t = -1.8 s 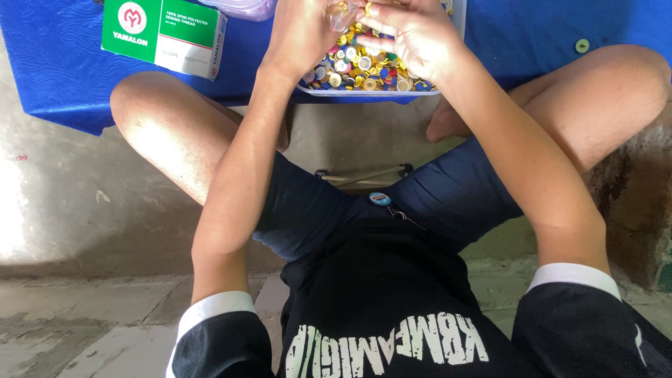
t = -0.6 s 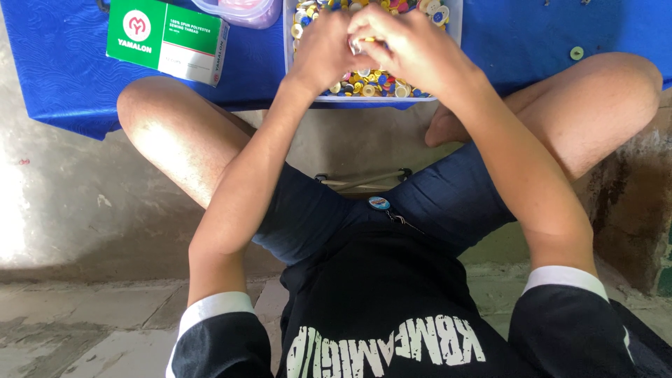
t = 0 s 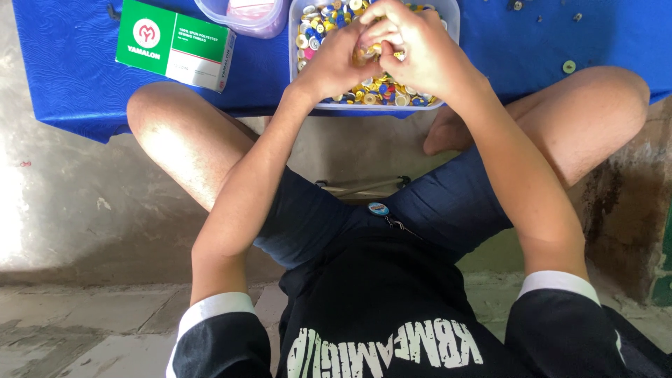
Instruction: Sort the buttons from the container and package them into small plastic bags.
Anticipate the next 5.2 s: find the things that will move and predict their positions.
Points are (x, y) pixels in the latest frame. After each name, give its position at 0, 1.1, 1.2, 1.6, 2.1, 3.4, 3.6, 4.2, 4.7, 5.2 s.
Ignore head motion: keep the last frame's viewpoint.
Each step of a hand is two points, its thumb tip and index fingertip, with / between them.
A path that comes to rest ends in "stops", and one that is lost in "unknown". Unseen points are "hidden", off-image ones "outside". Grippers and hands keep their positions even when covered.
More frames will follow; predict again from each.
small clear zip bag of yellow buttons: (363, 53) outside outside outside outside outside outside (335, 1) (334, 8) outside
few yellow buttons: hidden hidden hidden hidden hidden hidden hidden (363, 28) (363, 9) outside
left hand: (385, 64)/(386, 36) outside outside outside outside outside outside (345, 11)/(357, 5) (346, 23)/(358, 17) (386, 21)/(368, 10)
right hand: (386, 45)/(366, 23) outside (386, 19)/(383, 16) (379, 65)/(377, 63) (359, 52)/(349, 39) (374, 43)/(357, 31) (366, 55)/(360, 39) (371, 35)/(362, 30) (376, 14)/(362, 8) outside

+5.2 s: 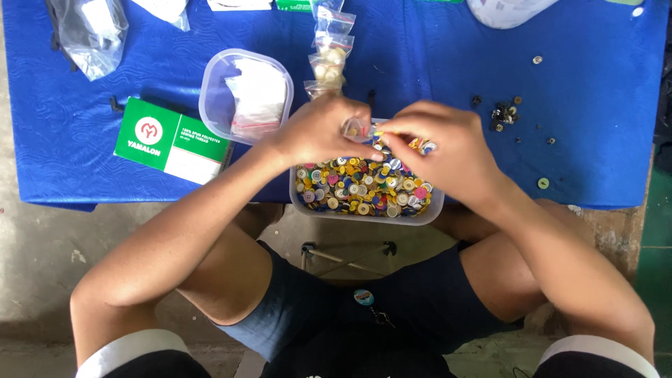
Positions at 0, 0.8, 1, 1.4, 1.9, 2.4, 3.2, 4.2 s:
small clear zip bag of yellow buttons: (357, 129) (365, 146) (365, 150) (369, 153) (365, 140) (332, 114) (352, 145) (354, 160)
few yellow buttons: (381, 136) (389, 152) (385, 153) (382, 160) hidden hidden hidden hidden
left hand: (381, 155)/(366, 140) (389, 173)/(376, 157) (391, 179)/(382, 164) (394, 185)/(388, 169) (386, 165)/(385, 150) (347, 128)/(346, 126) (350, 166)/(352, 147) (359, 173)/(363, 168)
right hand: (387, 134)/(375, 128) (378, 155)/(382, 145) (373, 161)/(380, 145) (367, 174)/(383, 160) (382, 137)/(393, 139) (363, 165)/(359, 159) (382, 153)/(374, 152) (382, 188)/(375, 188)

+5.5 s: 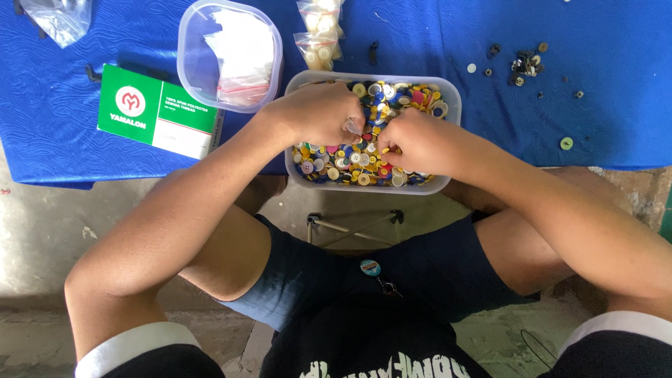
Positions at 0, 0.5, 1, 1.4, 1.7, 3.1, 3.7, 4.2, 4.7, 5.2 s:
small clear zip bag of yellow buttons: (352, 127) (351, 127) (351, 126) (352, 126) (353, 125) (353, 77) (369, 98) stops
few yellow buttons: hidden hidden hidden hidden hidden (390, 79) (386, 94) (388, 96) (381, 100) (375, 98)
left hand: (360, 139)/(362, 128) (361, 136)/(363, 127) (359, 137)/(362, 128) (358, 136)/(362, 127) (360, 136)/(362, 128) (392, 107)/(372, 88) (399, 133)/(388, 116) (398, 123)/(381, 123) (400, 121)/(394, 121) (404, 124)/(390, 121)
right hand: (385, 160)/(383, 156) (389, 157)/(393, 158) (376, 165)/(387, 158) (383, 167)/(390, 163) (385, 164)/(387, 164) (396, 88)/(386, 77) (391, 95)/(380, 93) (388, 103)/(374, 85) (386, 100)/(374, 83) (390, 96)/(383, 90)

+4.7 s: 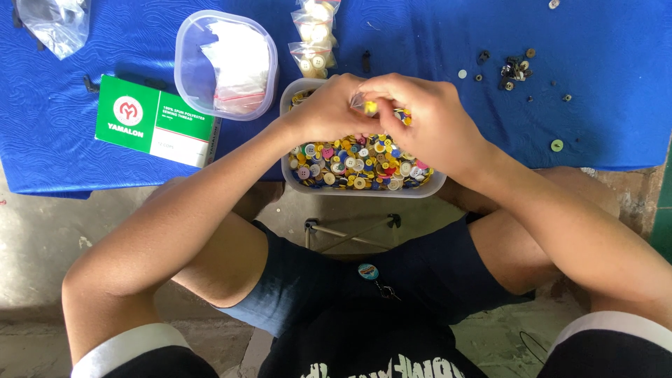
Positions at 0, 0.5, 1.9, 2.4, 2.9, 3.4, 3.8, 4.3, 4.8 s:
small clear zip bag of yellow buttons: (360, 103) (361, 106) (347, 104) (338, 113) (340, 94) (344, 111) (350, 117) (351, 121) (344, 119)
left hand: (391, 126)/(385, 126) (394, 129)/(381, 126) (353, 128)/(355, 119) (346, 125)/(356, 108) (344, 111)/(360, 90) (349, 129)/(360, 114) (348, 132)/(354, 112) (343, 130)/(351, 112) (342, 133)/(343, 114)
right hand: (376, 106)/(364, 90) (380, 102)/(373, 97) (394, 113)/(395, 112) (386, 143)/(388, 132) (386, 133)/(372, 132) (377, 143)/(373, 135) (378, 144)/(376, 139) (379, 153)/(384, 149) (364, 126)/(358, 123)

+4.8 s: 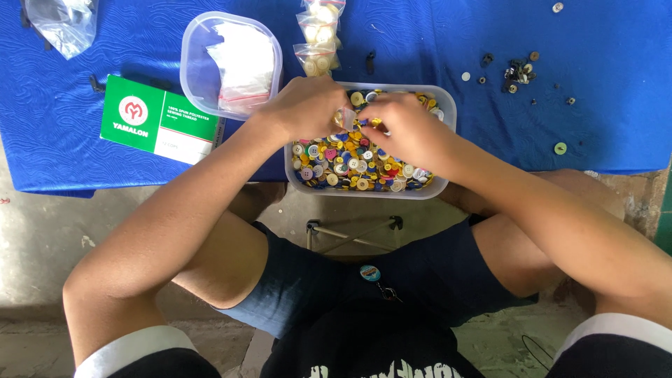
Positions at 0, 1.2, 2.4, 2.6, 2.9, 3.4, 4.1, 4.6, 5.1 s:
small clear zip bag of yellow buttons: (344, 119) (355, 127) (356, 95) (339, 88) (337, 111) (351, 125) (347, 128) (345, 127) (352, 134)
left hand: (342, 133)/(344, 113) (348, 135)/(350, 121) (378, 108)/(382, 99) (365, 105)/(353, 101) (348, 124)/(348, 125) (345, 134)/(354, 118) (339, 133)/(349, 119) (332, 122)/(338, 124) (353, 140)/(353, 123)
right hand: (364, 126)/(358, 123) (366, 140)/(364, 139) (370, 105)/(357, 108) (374, 95)/(358, 105) (380, 111)/(373, 131) (380, 139)/(372, 131) (371, 147)/(368, 137) (374, 147)/(374, 144) (375, 143)/(381, 147)

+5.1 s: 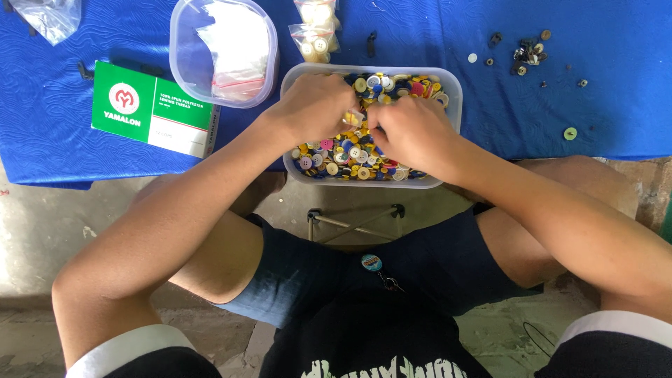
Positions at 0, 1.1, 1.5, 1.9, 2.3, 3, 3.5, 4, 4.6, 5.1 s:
small clear zip bag of yellow buttons: (353, 118) (357, 136) (375, 161) (374, 157) (366, 147) (372, 145) (365, 126) (359, 86) (350, 77) (352, 81)
few yellow buttons: hidden hidden (436, 115) (418, 127) hidden hidden hidden hidden hidden (431, 100)
left hand: (354, 125)/(353, 107) (364, 154)/(368, 138) (367, 162)/(371, 153) (365, 156)/(366, 150) (363, 154)/(367, 147) (374, 158)/(364, 139) (371, 135)/(372, 124) (380, 107)/(373, 110) (375, 99)/(367, 95) (374, 95)/(372, 90)
right hand: (377, 128)/(383, 131) (386, 139)/(399, 144) (414, 99)/(437, 118) (414, 124)/(402, 132) (396, 160)/(389, 156) (388, 156)/(388, 148) (385, 142)/(376, 138) (390, 109)/(381, 107) (398, 103)/(401, 102) (390, 102)/(388, 108)

